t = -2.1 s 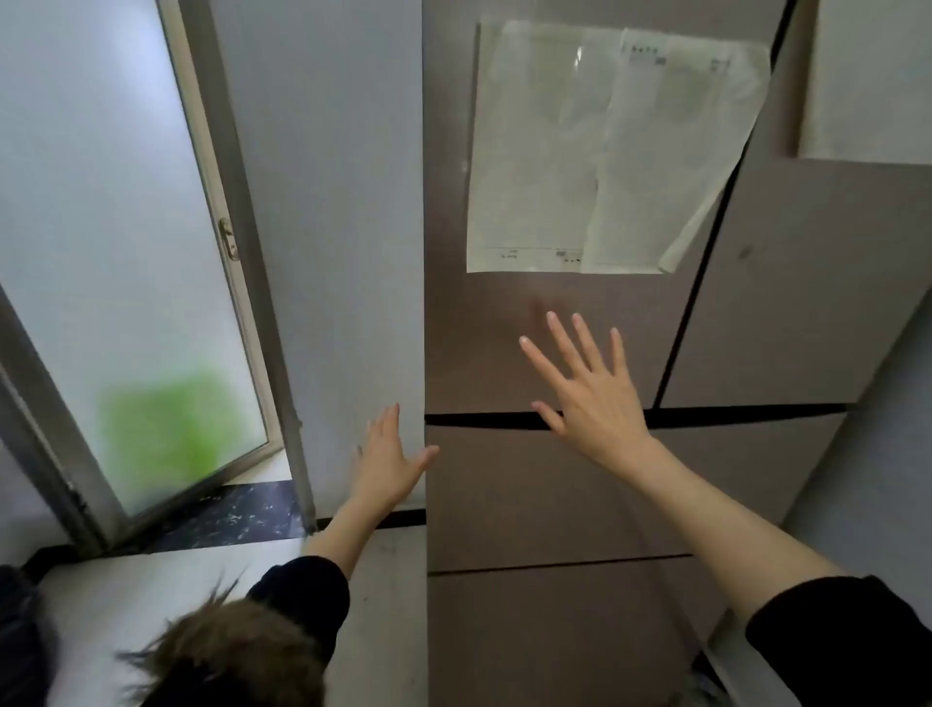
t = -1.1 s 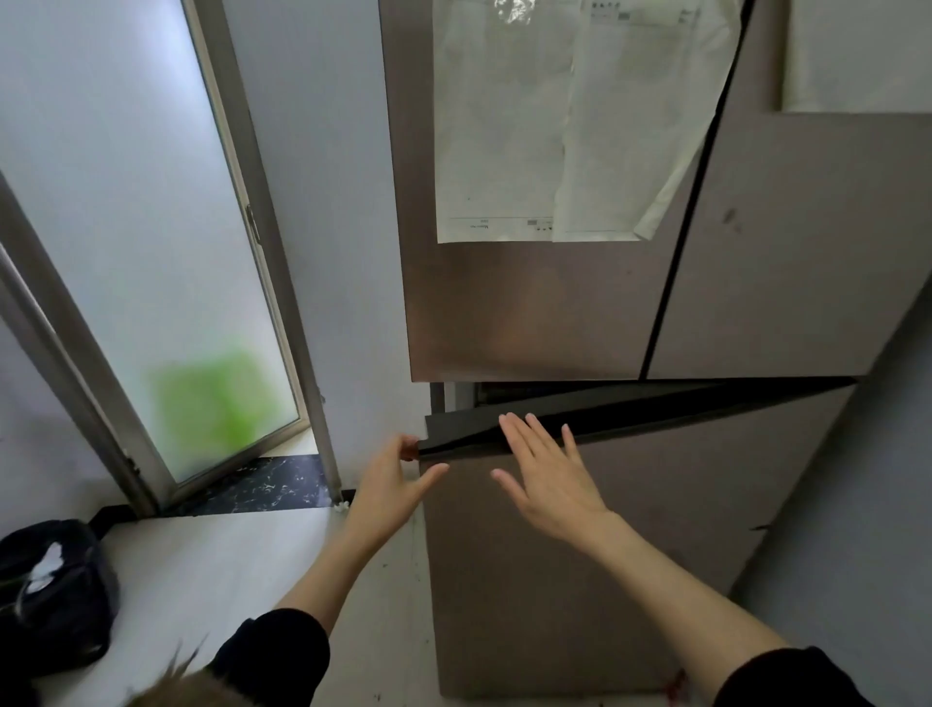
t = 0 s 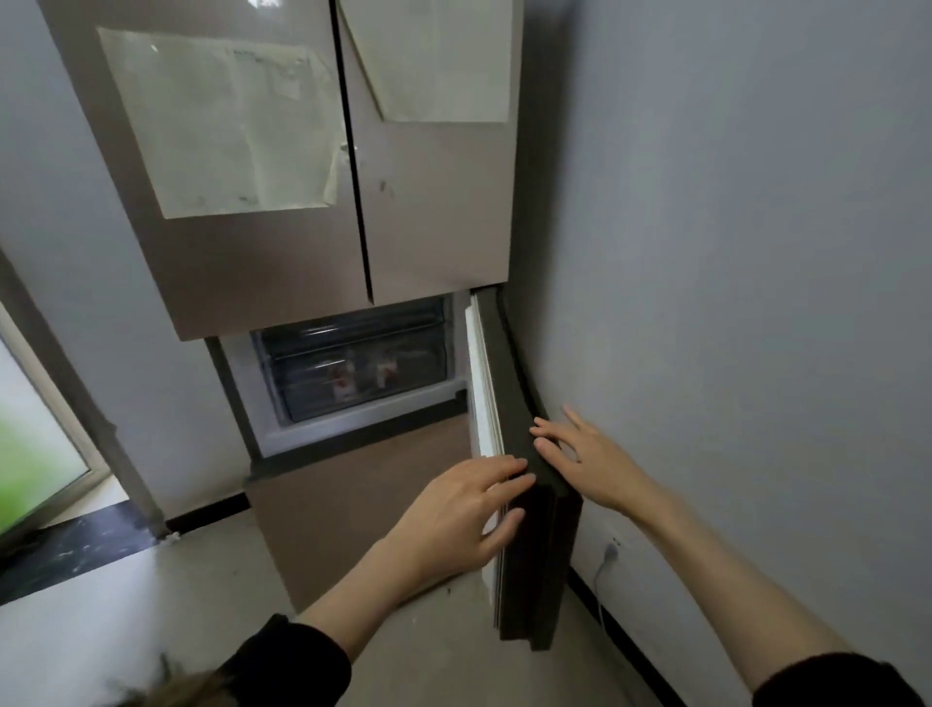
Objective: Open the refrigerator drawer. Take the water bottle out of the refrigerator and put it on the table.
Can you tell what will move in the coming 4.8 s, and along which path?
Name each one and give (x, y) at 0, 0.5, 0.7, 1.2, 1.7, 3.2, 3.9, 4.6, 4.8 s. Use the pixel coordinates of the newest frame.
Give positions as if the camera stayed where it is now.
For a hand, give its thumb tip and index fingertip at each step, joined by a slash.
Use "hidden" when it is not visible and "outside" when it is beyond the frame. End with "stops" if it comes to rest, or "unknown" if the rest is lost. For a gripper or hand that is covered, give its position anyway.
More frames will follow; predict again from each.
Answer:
brown refrigerator compartment door: (517, 474) (575, 448) (605, 436) (574, 391) stops
clear plastic refrigerator drawer: (361, 376) (361, 376) (361, 376) (361, 376) (361, 376) (381, 394) (392, 409) stops
left hand: (522, 508)/(537, 470) (544, 472)/(548, 418) (469, 443)/(463, 392) (336, 403)/(328, 373) (277, 382)/(292, 385) (292, 408)/(315, 415) (299, 445)/(327, 445) (363, 385)/(362, 384) (376, 420)/(375, 413)
right hand: (535, 437)/(526, 422) (600, 427)/(603, 392) (525, 414)/(524, 371) (395, 386)/(393, 355) (430, 355)/(413, 366) (459, 358)/(445, 372) (483, 386)/(462, 393) (415, 368)/(413, 368) (411, 396)/(411, 390)

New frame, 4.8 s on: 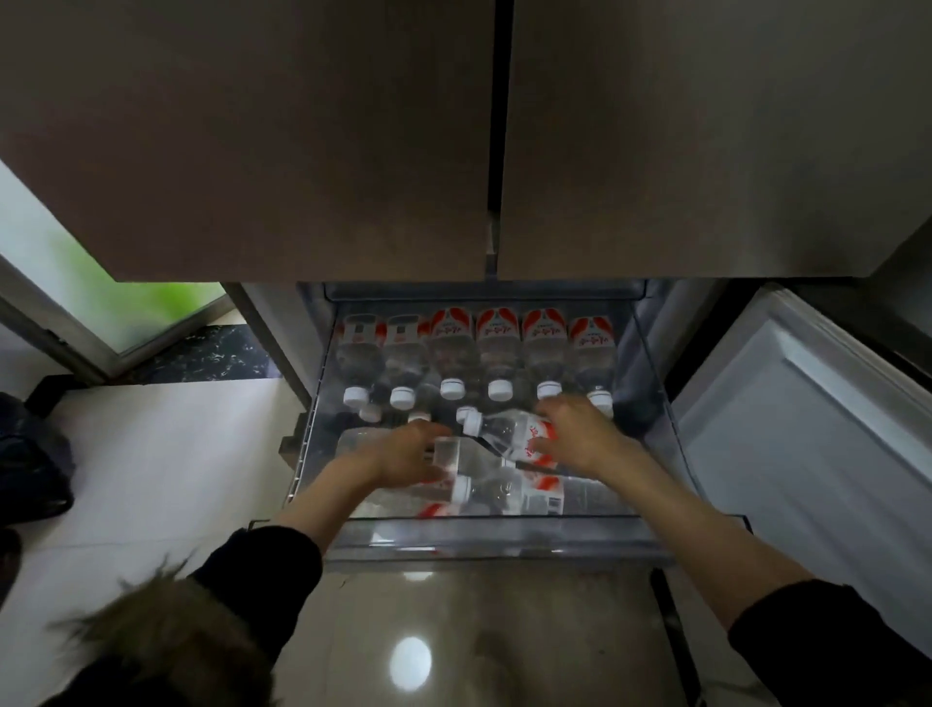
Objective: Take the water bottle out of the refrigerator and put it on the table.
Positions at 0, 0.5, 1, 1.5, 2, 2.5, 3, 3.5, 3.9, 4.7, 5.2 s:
water bottle with red label: (415, 455) (414, 457) (393, 405) outside hidden hidden hidden hidden hidden hidden hidden
water bottle with red label: (532, 437) (548, 436) (530, 372) outside hidden hidden hidden hidden hidden hidden hidden
left hand: (452, 472)/(459, 449) (447, 478)/(450, 427) (412, 421)/(378, 370) outside unknown
right hand: (529, 441)/(535, 421) (515, 454)/(531, 409) (507, 391)/(528, 329) outside unknown

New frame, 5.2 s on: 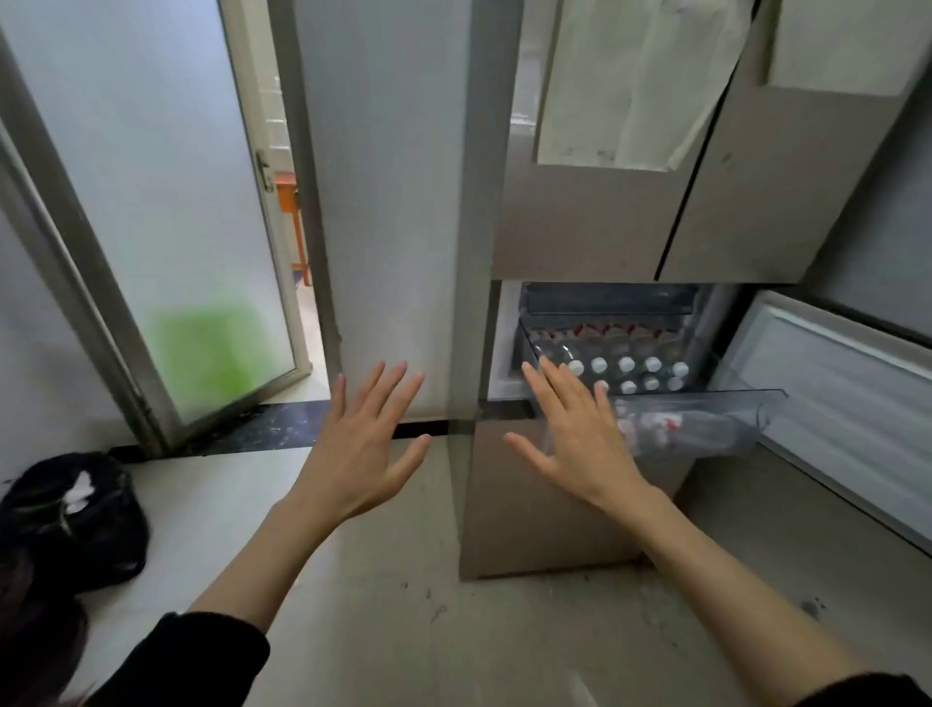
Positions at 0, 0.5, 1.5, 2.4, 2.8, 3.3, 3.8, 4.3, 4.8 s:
water bottle with red label: hidden (630, 389) (615, 444) (614, 440) (610, 385) (606, 298) (387, 520) outside hidden
water bottle with red label: (677, 430) (677, 430) (662, 415) (669, 407) (678, 371) (671, 278) (475, 416) outside outside
left hand: (429, 434)/(421, 371) (612, 359)/(610, 325) (634, 428)/(630, 428) (638, 428)/(624, 422) (624, 390)/(611, 371) (590, 307)/(569, 279) (365, 492)/(273, 478) outside unknown
right hand: (505, 430)/(527, 357) (659, 361)/(675, 322) (647, 414)/(654, 406) (653, 405)/(651, 398) (663, 376)/(657, 363) (638, 305)/(629, 274) (413, 442)/(390, 393) outside outside

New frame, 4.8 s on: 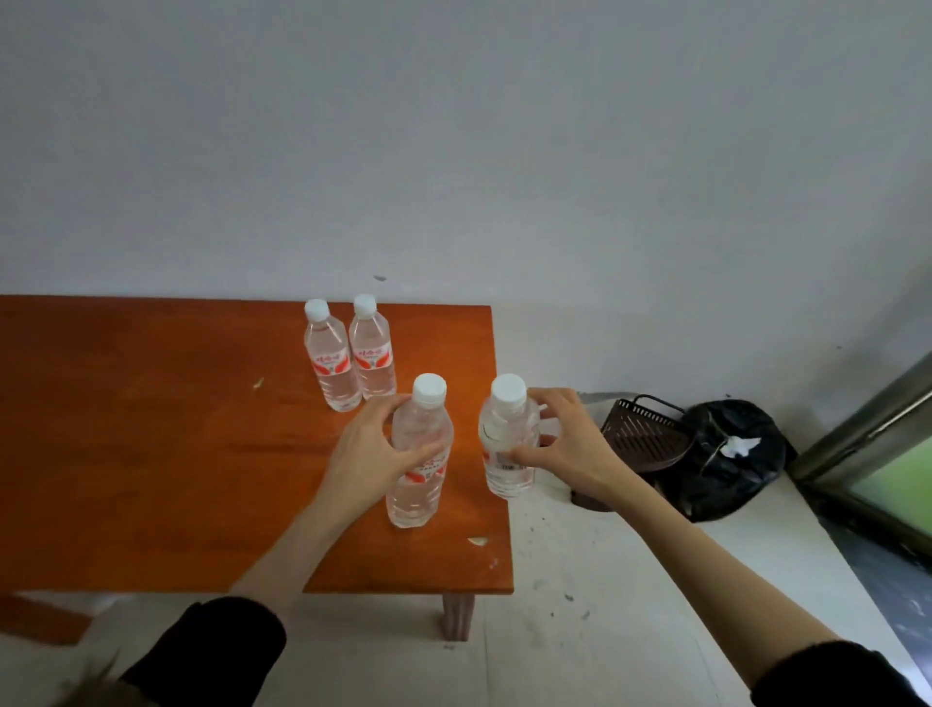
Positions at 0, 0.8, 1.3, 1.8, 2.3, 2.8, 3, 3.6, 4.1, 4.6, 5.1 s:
water bottle with red label: (419, 453) (435, 356) (434, 350) stops
water bottle with red label: (508, 437) (478, 364) (474, 355) (470, 336) stops
left hand: (446, 440)/(414, 387) (442, 334)/(428, 305) (446, 329)/(422, 302) (559, 354)/(555, 272) outside unknown
right hand: (499, 450)/(517, 393) (464, 346)/(478, 315) (466, 335)/(491, 305) (623, 400)/(657, 332) outside unknown

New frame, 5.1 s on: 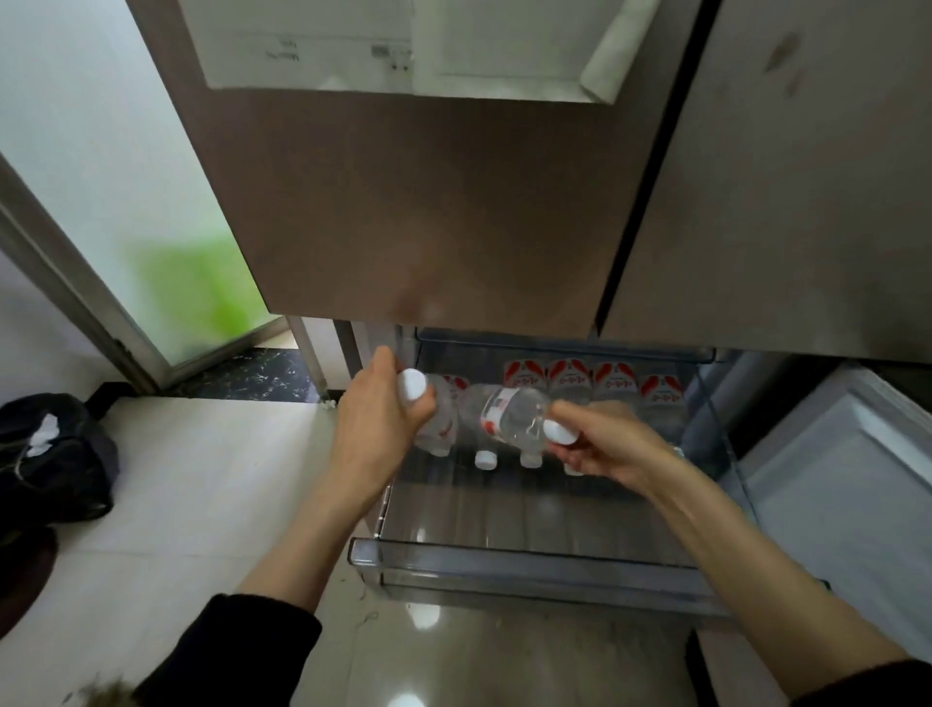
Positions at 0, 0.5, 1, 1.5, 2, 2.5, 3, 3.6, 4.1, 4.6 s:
water bottle with red label: (433, 413) (447, 464) (446, 467) (447, 464) (349, 441) outside hidden hidden hidden hidden
water bottle with red label: (513, 415) (521, 488) (507, 465) (507, 463) (445, 412) outside hidden hidden hidden hidden
left hand: (432, 381)/(405, 375) (468, 419)/(444, 399) (465, 433)/(451, 408) (444, 426)/(437, 408) (299, 355)/(287, 357) outside unknown
right hand: (540, 408)/(544, 427) (516, 423)/(551, 441) (500, 437)/(501, 421) (502, 429)/(504, 404) (411, 349)/(417, 329) outside unknown

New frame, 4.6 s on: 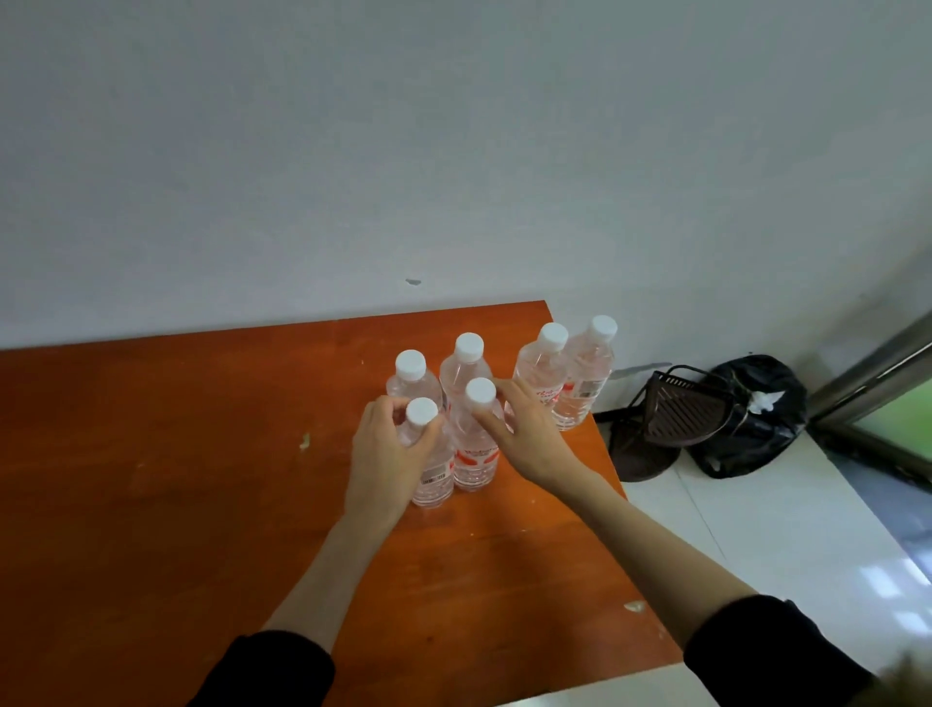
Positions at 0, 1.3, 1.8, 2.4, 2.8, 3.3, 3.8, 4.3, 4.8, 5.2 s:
water bottle with red label: (428, 453) hidden hidden hidden hidden hidden hidden hidden outside outside

